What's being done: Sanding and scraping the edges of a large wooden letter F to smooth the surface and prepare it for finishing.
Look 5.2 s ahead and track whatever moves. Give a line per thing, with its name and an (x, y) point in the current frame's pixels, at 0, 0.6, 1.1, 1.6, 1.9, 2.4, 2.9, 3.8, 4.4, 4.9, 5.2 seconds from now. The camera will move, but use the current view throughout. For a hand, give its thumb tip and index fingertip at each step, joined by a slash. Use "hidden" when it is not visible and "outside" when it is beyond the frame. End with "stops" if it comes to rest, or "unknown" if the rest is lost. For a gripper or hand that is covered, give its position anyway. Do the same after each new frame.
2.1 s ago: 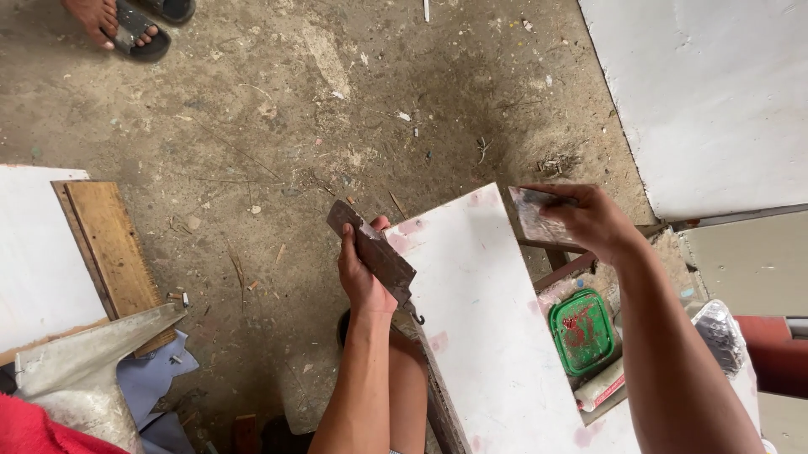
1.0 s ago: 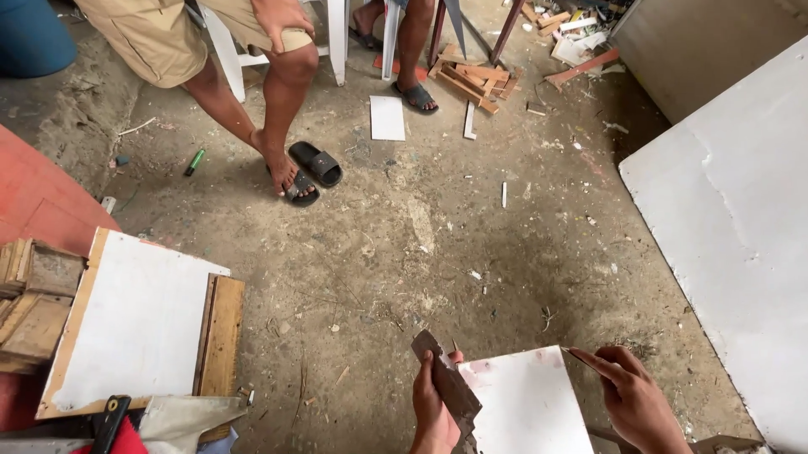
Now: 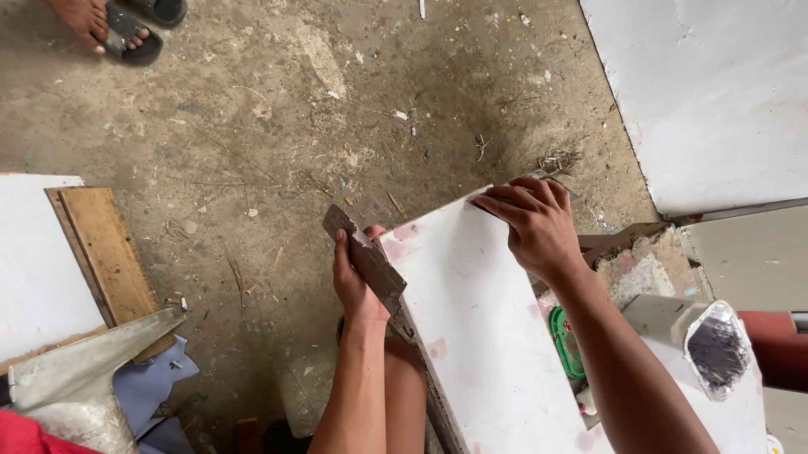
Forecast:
dark rectangular metal scraper: (520, 199) (513, 200) (517, 210) (513, 211) (500, 216) (498, 221) (516, 209) (500, 218) (459, 226) (460, 231) (466, 237)
right hand: (505, 209)/(477, 200) (501, 217)/(472, 204) (506, 228)/(476, 215) (510, 215)/(490, 195) (494, 224)/(475, 202) (493, 227)/(467, 213) (509, 216)/(481, 203) (499, 240)/(464, 223) (445, 244)/(408, 224) (444, 252)/(410, 232) (447, 258)/(419, 244)

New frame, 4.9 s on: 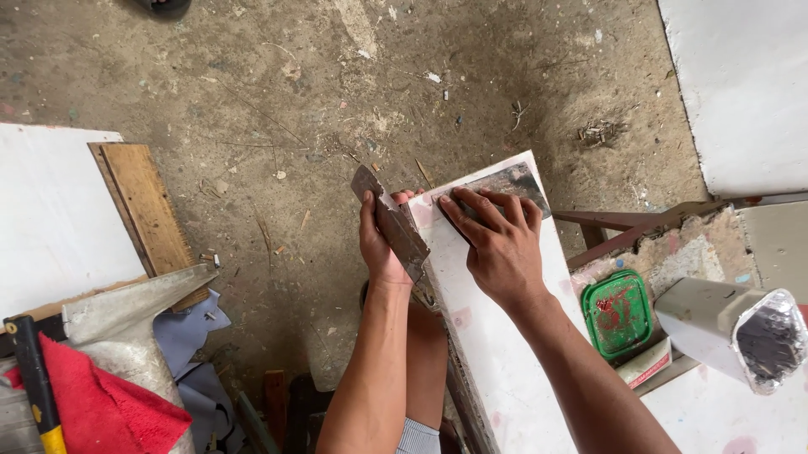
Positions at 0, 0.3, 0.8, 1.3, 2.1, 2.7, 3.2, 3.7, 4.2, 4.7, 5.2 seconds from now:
long narrow metal blade with hooked tang: (393, 223) (393, 222) (394, 223) (390, 227) (391, 226) (390, 228) (389, 231) (388, 231) (453, 273) (549, 317) (560, 310)
dark rectangular metal scraper: (495, 202) (501, 209) (480, 231) (492, 216) (484, 205) (491, 217) (498, 220) (468, 246) (635, 361) outside (615, 425)
left hand: (367, 193)/(403, 195) (369, 192)/(403, 194) (371, 192)/(403, 194) (366, 196)/(398, 197) (367, 195)/(398, 200) (364, 196)/(399, 200) (366, 198)/(400, 197) (365, 197)/(397, 195) (421, 246)/(442, 260) (526, 283)/(517, 321) (552, 305)/(544, 346)
right hand: (476, 224)/(441, 201) (479, 230)/(450, 214) (449, 224)/(434, 206) (475, 236)/(435, 213) (467, 227)/(425, 203) (467, 240)/(433, 222) (484, 216)/(462, 197) (443, 249)/(422, 232) (667, 370)/(654, 319) (639, 437)/(612, 407) (656, 400)/(638, 388)

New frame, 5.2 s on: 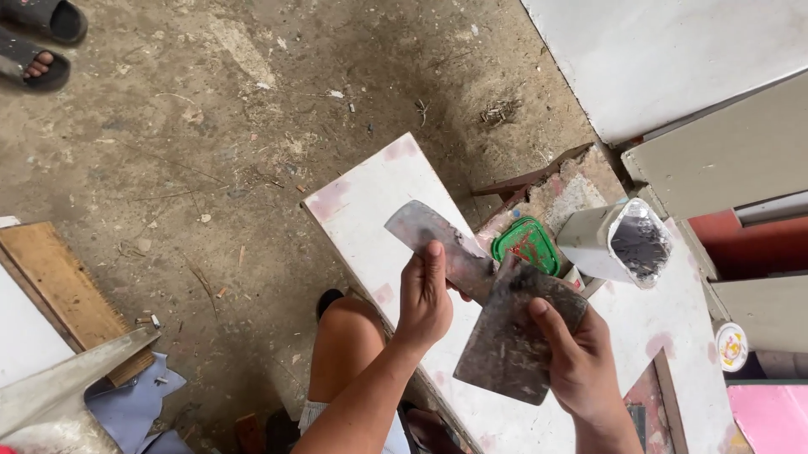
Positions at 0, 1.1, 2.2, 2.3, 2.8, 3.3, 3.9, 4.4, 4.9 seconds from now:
long narrow metal blade with hooked tang: (444, 250) (217, 227) (281, 197) (278, 196) (271, 198) stops
dark rectangular metal scraper: (518, 334) (516, 260) (348, 212) (347, 213) (361, 223) (374, 186) (418, 279) (425, 283) (420, 289)
left hand: (435, 246)/(442, 285) (210, 262)/(245, 245) (274, 220)/(273, 204) (275, 219)/(275, 203) (266, 220)/(273, 199) (265, 222)/(280, 193) (254, 221)/(275, 195) (251, 221)/(286, 183) (250, 221)/(285, 183)
right hand: (540, 301)/(529, 298) (516, 265)/(500, 252) (339, 214)/(318, 202) (336, 216)/(314, 207) (346, 229)/(324, 224) (374, 194)/(358, 175) (424, 282)/(394, 273) (421, 304)/(383, 290) (403, 309)/(378, 298)

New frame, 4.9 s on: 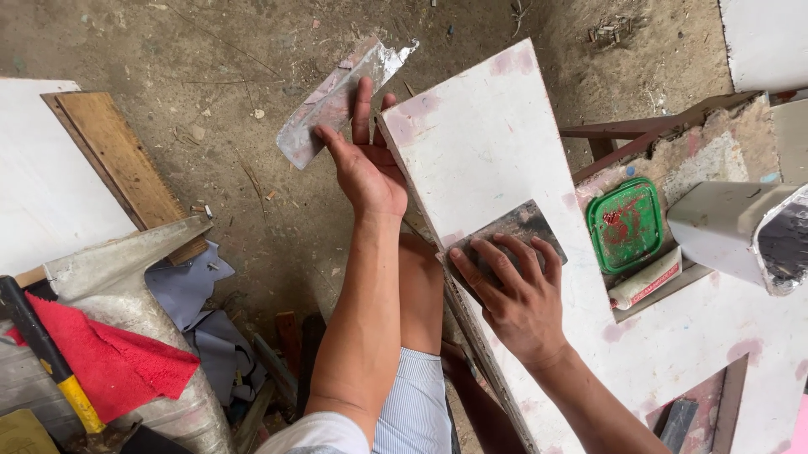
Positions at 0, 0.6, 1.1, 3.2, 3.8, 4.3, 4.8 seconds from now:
long narrow metal blade with hooked tang: (335, 103) (335, 102) (336, 99) outside (683, 374) (663, 389) (692, 421)
dark rectangular metal scraper: (508, 250) (513, 240) (521, 256) outside outside outside outside
left hand: (315, 129)/(359, 86) (313, 129)/(339, 91) (315, 127)/(339, 90) outside (658, 382)/(640, 387) (646, 393)/(636, 369) (695, 453)/(694, 414)
right hand: (481, 268)/(454, 250) (496, 273)/(456, 237) (506, 289)/(466, 255) outside unknown

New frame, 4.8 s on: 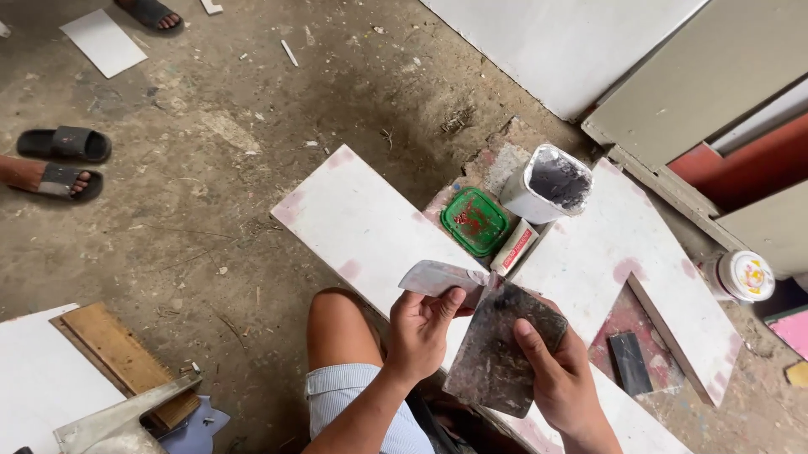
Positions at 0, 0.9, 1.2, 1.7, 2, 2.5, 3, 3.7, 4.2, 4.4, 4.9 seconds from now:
long narrow metal blade with hooked tang: (454, 282) (271, 224) (249, 257) (236, 253) (238, 256) (238, 255) (238, 252) (416, 207) (331, 221) (335, 228) (424, 223)
dark rectangular metal scraper: (505, 349) (452, 237) (434, 222) (426, 221) (432, 222) (430, 220) (426, 224) (459, 337) (453, 267) (442, 252) (435, 340)
left hand: (458, 297)/(462, 281) (259, 245)/(259, 232) (252, 246)/(236, 234) (251, 245)/(232, 234) (258, 243)/(235, 235) (254, 244)/(237, 236) (254, 244)/(237, 236) (387, 217)/(390, 215) (315, 225)/(323, 218) (315, 225)/(318, 211) (413, 222)/(420, 227)
right hand: (523, 324)/(509, 302) (451, 246)/(452, 243) (436, 230)/(434, 218) (426, 232)/(422, 219) (433, 229)/(427, 219) (430, 229)/(424, 216) (429, 231)/(418, 224) (462, 347)/(443, 322) (459, 274)/(438, 255) (448, 264)/(424, 245) (440, 347)/(415, 323)

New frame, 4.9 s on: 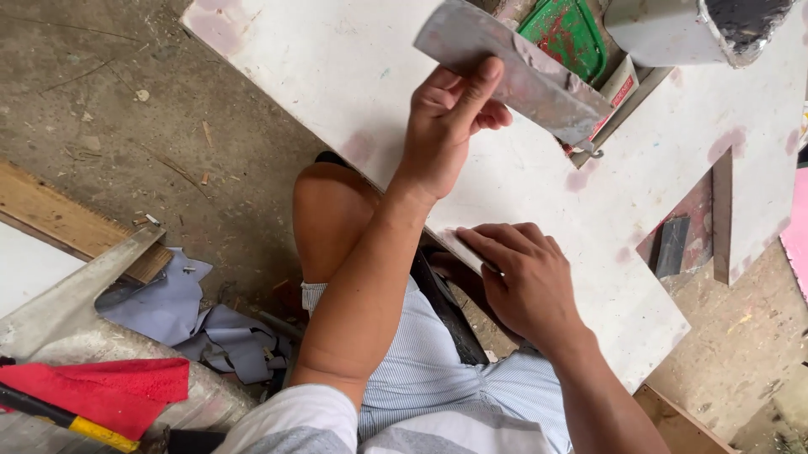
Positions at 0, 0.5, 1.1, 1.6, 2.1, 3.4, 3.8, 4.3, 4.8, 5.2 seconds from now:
long narrow metal blade with hooked tang: (511, 72) (520, 85) (518, 77) (514, 78) (515, 82) (500, 75) (494, 71) (492, 79) (486, 70) (480, 78)
dark rectangular metal scraper: (486, 256) (499, 256) (514, 257) (499, 249) (528, 257) (579, 294) (566, 296) (571, 293) (571, 298) (587, 296)
left hand: (493, 72)/(495, 76) (510, 78)/(512, 83) (504, 71)/(503, 82) (505, 73)/(506, 80) (502, 72)/(500, 74) (492, 55)/(480, 65) (479, 52)/(471, 61) (483, 56)/(473, 67) (468, 51)/(460, 62) (467, 51)/(460, 66)
right hand: (491, 265)/(458, 230) (474, 268)/(449, 231) (486, 280)/(456, 248) (482, 276)/(444, 233) (496, 269)/(471, 254) (537, 308)/(529, 279) (532, 327)/(524, 286) (534, 314)/(523, 279) (536, 319)/(521, 298) (556, 309)/(533, 296)

